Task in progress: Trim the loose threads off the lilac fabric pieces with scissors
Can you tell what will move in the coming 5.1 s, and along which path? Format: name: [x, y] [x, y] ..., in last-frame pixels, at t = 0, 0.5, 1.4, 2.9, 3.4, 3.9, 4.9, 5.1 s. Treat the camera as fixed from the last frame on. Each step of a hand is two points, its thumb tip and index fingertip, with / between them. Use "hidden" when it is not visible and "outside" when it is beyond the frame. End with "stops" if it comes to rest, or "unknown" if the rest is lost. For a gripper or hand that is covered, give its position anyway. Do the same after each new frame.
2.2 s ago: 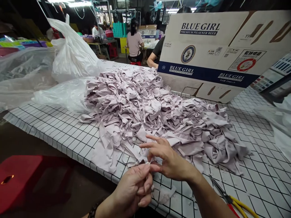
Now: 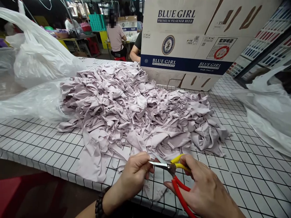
red and yellow scissors: [173, 170] [170, 168] [170, 173] hidden hidden [237, 179] [207, 173] [203, 167]
lilac fabric piece: [142, 147] [142, 146] [141, 149] [141, 157] [142, 158] [141, 156] [168, 188] [167, 188]
left hand: [153, 160]/[153, 175] [153, 162]/[154, 176] [158, 163]/[154, 177] [132, 126]/[135, 124] [139, 133]/[139, 130] [143, 127]/[142, 123] [177, 167]/[172, 181] [173, 174]/[161, 191]
right hand: [170, 178]/[179, 169] [169, 173]/[178, 170] [168, 175]/[182, 178] unknown

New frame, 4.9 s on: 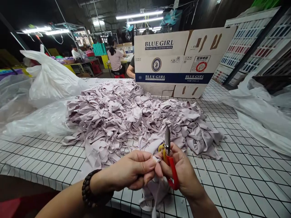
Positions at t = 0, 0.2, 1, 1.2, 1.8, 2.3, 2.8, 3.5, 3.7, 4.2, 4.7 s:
red and yellow scissors: [168, 154] [168, 152] [161, 149] [172, 136] [165, 151] [161, 151] [159, 155] [165, 172] stops
lilac fabric piece: [156, 182] [155, 182] [153, 180] [157, 172] [154, 184] [152, 185] [150, 185] stops
left hand: [160, 160]/[159, 175] [156, 167]/[151, 186] [145, 171]/[141, 190] [154, 184]/[149, 214] [150, 152]/[160, 162] [149, 153]/[159, 163] [146, 153]/[152, 165] [146, 158]/[146, 172] [146, 158]/[146, 173] [146, 159]/[144, 174] [146, 160]/[142, 175]
right hand: [155, 165]/[163, 153] [159, 163]/[161, 154] [155, 163]/[159, 149] [158, 154]/[158, 141] [149, 162]/[157, 148] [148, 155]/[156, 147] [145, 159]/[154, 151] [162, 173]/[170, 168] [161, 172]/[171, 169] [168, 173]/[173, 168] [167, 174]/[175, 172]

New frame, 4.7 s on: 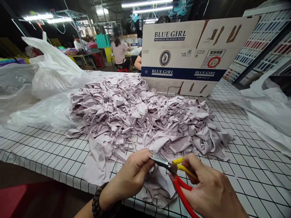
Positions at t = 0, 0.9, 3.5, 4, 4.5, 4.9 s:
red and yellow scissors: [175, 170] [174, 171] hidden [232, 186] stops
lilac fabric piece: hidden hidden [135, 111] [141, 132] [147, 152] [142, 145]
left hand: [155, 159]/[150, 174] [155, 160]/[153, 174] [129, 105]/[133, 108] unknown
right hand: [176, 174]/[185, 173] [169, 175]/[184, 175] unknown

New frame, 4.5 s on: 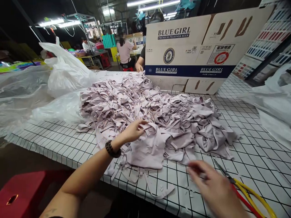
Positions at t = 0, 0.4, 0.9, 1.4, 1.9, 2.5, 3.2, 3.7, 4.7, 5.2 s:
red and yellow scissors: [236, 185] [236, 185] [236, 185] [236, 185] [236, 185] [236, 185] [201, 179] [176, 174] [174, 176] [174, 178]
lilac fabric piece: [148, 147] [145, 141] [145, 144] [148, 144] [147, 144] [149, 143] [150, 143] [152, 143] [151, 142] [151, 141]
left hand: [144, 132]/[148, 126] [121, 145]/[121, 145] [133, 166]/[134, 166] [143, 166]/[144, 168] [156, 171]/[154, 183] [153, 163]/[155, 177] [164, 161]/[164, 172] [161, 165]/[159, 177] [161, 165]/[162, 176] [160, 166]/[162, 177]
right hand: [192, 168]/[189, 167] [127, 156]/[129, 151] [149, 162]/[144, 164] [156, 158]/[155, 160] [159, 161]/[148, 154] [160, 166]/[153, 164] unknown

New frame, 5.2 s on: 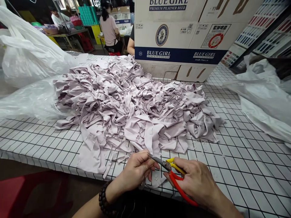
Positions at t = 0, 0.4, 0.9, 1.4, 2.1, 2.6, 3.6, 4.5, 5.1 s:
red and yellow scissors: [170, 168] [178, 158] [127, 137] [163, 128] [159, 123] [147, 149] [153, 160] [154, 165] [152, 166]
lilac fabric piece: [145, 133] [143, 137] [140, 131] [141, 140] [144, 141] [141, 136] [142, 138] stops
left hand: [157, 160]/[158, 170] [155, 173]/[154, 179] [126, 141]/[126, 137] [114, 152]/[116, 151] [133, 152]/[132, 160] [141, 151]/[144, 162] [139, 153]/[143, 163] [140, 155]/[143, 167] [141, 156]/[144, 166]
right hand: [165, 173]/[181, 176] [170, 160]/[170, 170] [132, 141]/[139, 140] [156, 131]/[165, 131] [156, 130]/[162, 127] [137, 152]/[146, 148] [155, 165]/[162, 162] [155, 167]/[166, 169] [153, 167]/[161, 169]

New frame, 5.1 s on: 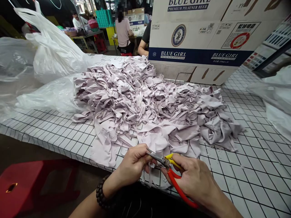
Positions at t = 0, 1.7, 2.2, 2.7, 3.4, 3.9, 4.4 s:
red and yellow scissors: [169, 165] hidden outside stops
lilac fabric piece: [155, 139] [151, 147] [151, 145] [163, 140] [176, 161] [184, 165] [150, 142]
left hand: [154, 155]/[156, 165] [137, 147]/[133, 152] [139, 122]/[144, 118] [129, 111]/[132, 108] [154, 145]/[153, 136] [202, 188]/[192, 167] [163, 173]/[162, 153]

